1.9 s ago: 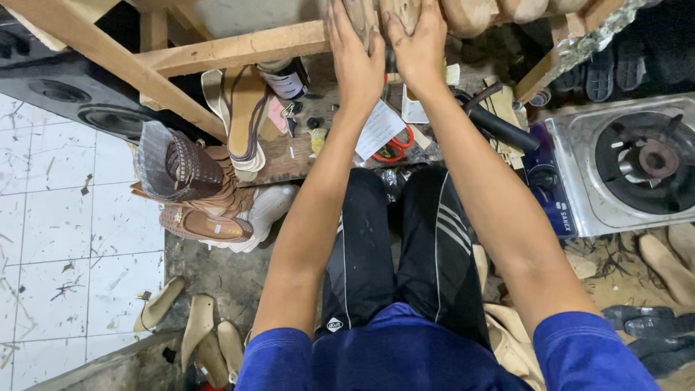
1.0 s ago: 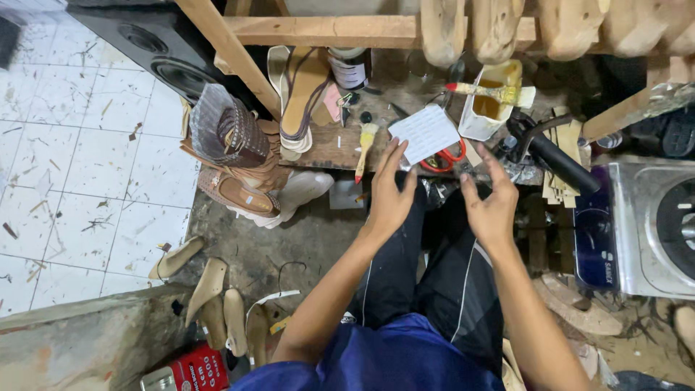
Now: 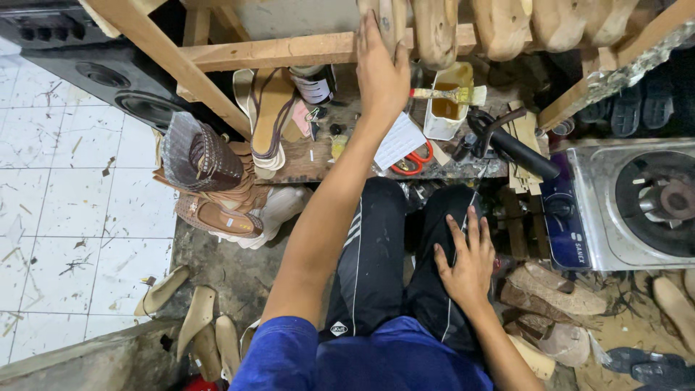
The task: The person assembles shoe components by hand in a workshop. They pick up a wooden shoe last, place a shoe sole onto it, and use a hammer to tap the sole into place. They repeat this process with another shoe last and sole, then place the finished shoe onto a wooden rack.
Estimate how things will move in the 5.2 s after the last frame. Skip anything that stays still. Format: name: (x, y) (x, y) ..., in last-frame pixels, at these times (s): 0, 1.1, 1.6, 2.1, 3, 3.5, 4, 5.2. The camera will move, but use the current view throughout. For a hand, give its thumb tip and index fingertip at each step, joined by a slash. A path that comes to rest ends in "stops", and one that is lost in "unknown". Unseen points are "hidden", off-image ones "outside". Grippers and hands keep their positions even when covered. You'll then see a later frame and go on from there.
greyish wooden shoe last: (386, 22) (386, 58) stops
stack of tan brown-edged insoles: hidden hidden hidden (232, 53) (425, 227) (427, 234) (430, 211) (276, 1)
thick stack of tan brown-edged insoles: hidden hidden hidden (173, 63) (337, 204) (337, 233) (327, 234) (242, 91)
small bunch of glossy tan insoles: hidden hidden hidden (247, 71) (390, 218) (371, 215) (359, 205) (361, 95)
right hand: (437, 247)/(451, 217) (425, 96)/(423, 61) unknown

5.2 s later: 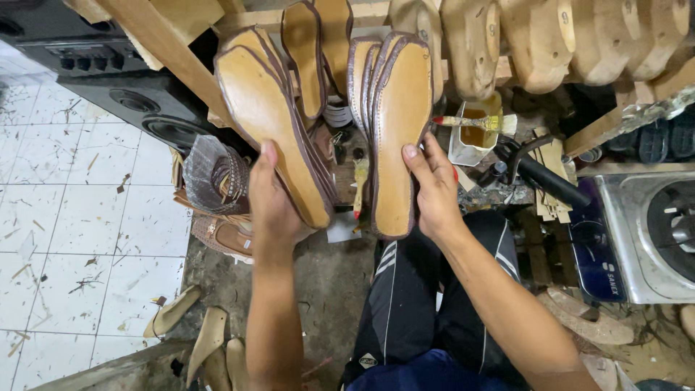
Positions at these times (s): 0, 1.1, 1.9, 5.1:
thick stack of tan brown-edged insoles: (274, 125) (250, 78) stops
small bunch of glossy tan insoles: (393, 130) (358, 143) (346, 239) (346, 180)
tan insole with dark brown face: hidden hidden (395, 221) (412, 237)
left hand: (263, 143)/(289, 129) (352, 151)/(352, 126) (346, 241)/(348, 227) (385, 219)/(421, 216)
right hand: (408, 149)/(405, 125) (388, 160)/(411, 115) (405, 264)/(406, 233) unknown

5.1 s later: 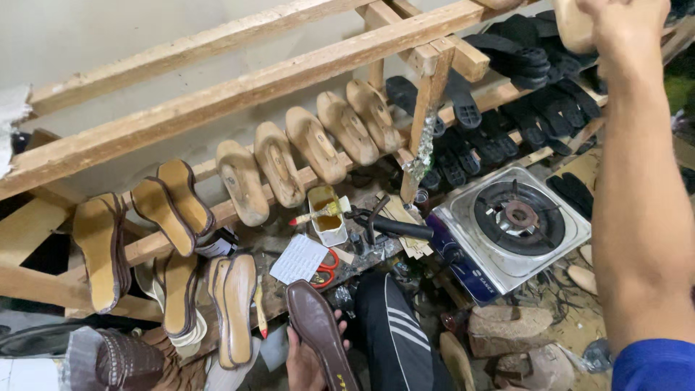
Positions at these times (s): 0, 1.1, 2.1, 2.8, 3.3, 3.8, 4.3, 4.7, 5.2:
tan insole with dark brown face: (319, 331) (322, 303) hidden hidden (307, 319) (314, 316) (306, 310) (351, 314) (352, 313)
pale wooden shoe last: hidden (368, 348) (322, 333) (328, 347) (349, 377) (351, 375) (348, 355) (376, 328) (353, 328)
left hand: (287, 327)/(321, 307) (321, 337)/(365, 312) (285, 315)/(323, 296) (306, 339)/(336, 308) (291, 357)/(342, 320) (295, 359)/(341, 319) (334, 371)/(341, 313) (367, 337)/(383, 297) (341, 298)/(339, 263)

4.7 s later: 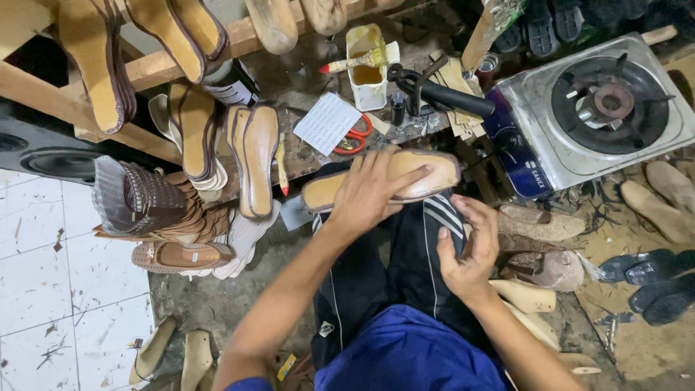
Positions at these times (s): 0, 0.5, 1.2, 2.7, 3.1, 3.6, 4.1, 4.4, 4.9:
tan insole with dark brown face: (382, 180) (384, 179) (378, 186) (393, 187) (405, 181) (405, 182) (407, 180) (402, 184) (417, 183)
pale wooden shoe last: (407, 199) (383, 194) (388, 202) (401, 200) (414, 193) (413, 193) (414, 192) (407, 200) (421, 199)
black-handled cobbler's hammer: (451, 97) (451, 97) (451, 97) (451, 97) (451, 97) (451, 97) (451, 97) (441, 91) (483, 80)
left hand: (395, 208)/(424, 166) (376, 158)/(378, 119) (353, 210)/(338, 176) (372, 208)/(355, 174) (376, 208)/(357, 174) (374, 212)/(357, 177) (373, 208)/(356, 176) (369, 209)/(354, 175) (383, 207)/(367, 172)
right hand: (443, 230)/(453, 203) (417, 208)/(378, 180) (432, 198)/(396, 167) (383, 156)/(380, 148) (358, 181)/(356, 174) (353, 184)/(352, 177) (348, 185)/(344, 178) (439, 92)/(442, 77) (470, 105)/(483, 96)

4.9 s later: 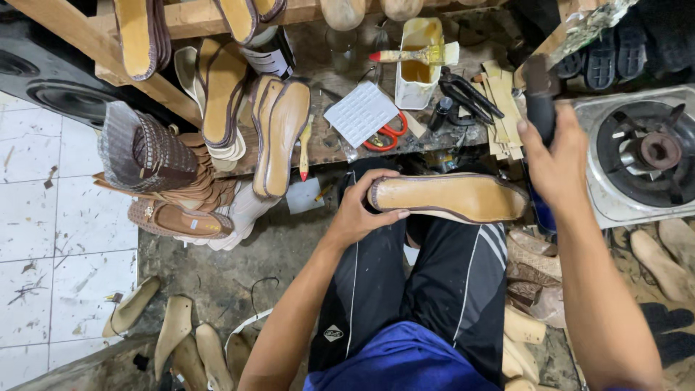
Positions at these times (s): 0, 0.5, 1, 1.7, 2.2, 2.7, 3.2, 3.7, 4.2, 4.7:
tan insole with dark brown face: (447, 198) (437, 194) (452, 194) (448, 194) (451, 193) (451, 193) (425, 190) (431, 156) (431, 159) hidden
pale wooden shoe last: (447, 215) (435, 213) (445, 208) (444, 208) (446, 208) (445, 207) (427, 206) (462, 232) (444, 250) hidden
black-handled cobbler's hammer: (541, 103) (464, 190) (440, 209) (427, 205) (427, 202) (430, 197) (460, 359) (484, 342) stops
left hand: (405, 215)/(396, 175) (405, 218)/(396, 177) (404, 217)/(396, 180) (400, 214)/(390, 176) (398, 213)/(388, 176) (395, 212)/(384, 173) (421, 218)/(464, 178) (465, 255)/(482, 172) (450, 261)/(487, 187) (454, 323)/(468, 284)
right hand: (520, 126)/(535, 120) (447, 205)/(450, 201) (427, 224)/(432, 197) (423, 225)/(433, 205) (423, 218)/(428, 201) (421, 216)/(426, 191) (480, 328)/(488, 320) (430, 296)/(467, 259) (427, 301)/(475, 285) outside

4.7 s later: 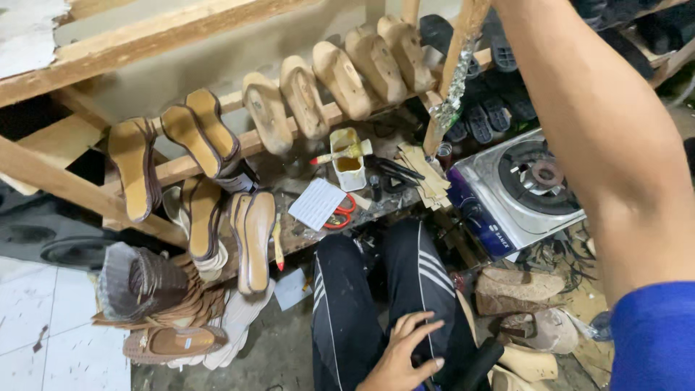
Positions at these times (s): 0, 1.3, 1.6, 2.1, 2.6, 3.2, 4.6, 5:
small bunch of glossy tan insoles: (254, 241) (239, 219) (236, 218) (246, 224) (247, 221) (242, 230) (238, 243) (238, 243)
pale wooden shoe last: hidden (426, 269) (424, 269) (424, 269) (418, 269) (417, 266) (342, 304) (342, 306)
plain tan insole: hidden (258, 223) (256, 217) (288, 220) stops
tan insole with dark brown edge: hidden hidden hidden (250, 217) (251, 217) hidden (304, 252) (306, 258)
wide glue brush with red tip: (342, 153) (342, 153) (342, 153) (342, 153) (342, 153) (342, 153) (351, 144) (359, 133)
left hand: (438, 364)/(439, 324) (269, 240)/(243, 225) (274, 232)/(253, 218) (265, 237)/(236, 222) (269, 237)/(236, 218) (263, 244)/(226, 220) (322, 289)/(336, 267) (325, 293)/(337, 270)
right hand: (469, 19)/outside (432, 295)/(436, 251) (427, 292)/(432, 248) (429, 293)/(433, 249) (424, 293)/(429, 250) (426, 296)/(430, 251) (343, 172)/(387, 123) (353, 147)/(369, 124)

